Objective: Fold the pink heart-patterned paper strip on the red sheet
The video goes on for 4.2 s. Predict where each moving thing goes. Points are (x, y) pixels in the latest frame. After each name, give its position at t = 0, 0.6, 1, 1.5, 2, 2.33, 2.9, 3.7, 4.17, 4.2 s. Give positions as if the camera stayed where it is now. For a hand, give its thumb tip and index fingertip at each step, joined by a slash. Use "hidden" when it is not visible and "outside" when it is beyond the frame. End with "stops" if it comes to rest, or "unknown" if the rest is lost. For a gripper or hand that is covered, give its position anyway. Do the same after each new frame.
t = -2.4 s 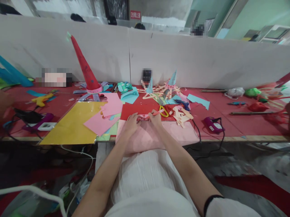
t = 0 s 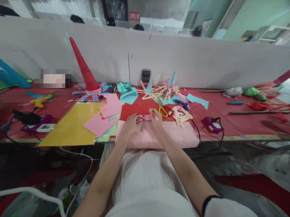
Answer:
right hand: (152, 110)/(150, 111) (149, 112)/(147, 113) (149, 112)/(146, 113) (148, 111)/(147, 113) (150, 108)/(147, 113) (147, 110)/(152, 115) stops

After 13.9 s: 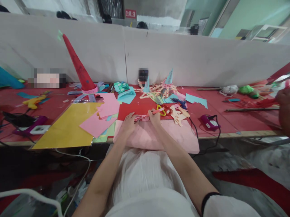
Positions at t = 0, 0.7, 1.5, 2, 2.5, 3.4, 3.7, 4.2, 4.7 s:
pink marker pen: (156, 111) (158, 112) (157, 113) (149, 113) stops
right hand: (149, 110)/(152, 114) (151, 107)/(152, 112) (150, 108)/(150, 112) (140, 113)/(142, 116) stops

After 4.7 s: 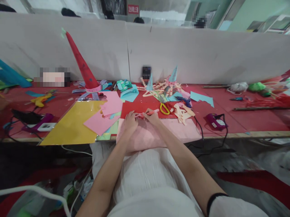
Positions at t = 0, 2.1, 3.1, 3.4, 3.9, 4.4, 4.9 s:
pink marker pen: (152, 112) (165, 109) (162, 109) (160, 110) (158, 109) stops
right hand: (142, 113)/(146, 115) (160, 102)/(159, 107) (152, 105)/(154, 111) (151, 106)/(154, 111) (150, 108)/(154, 112) stops

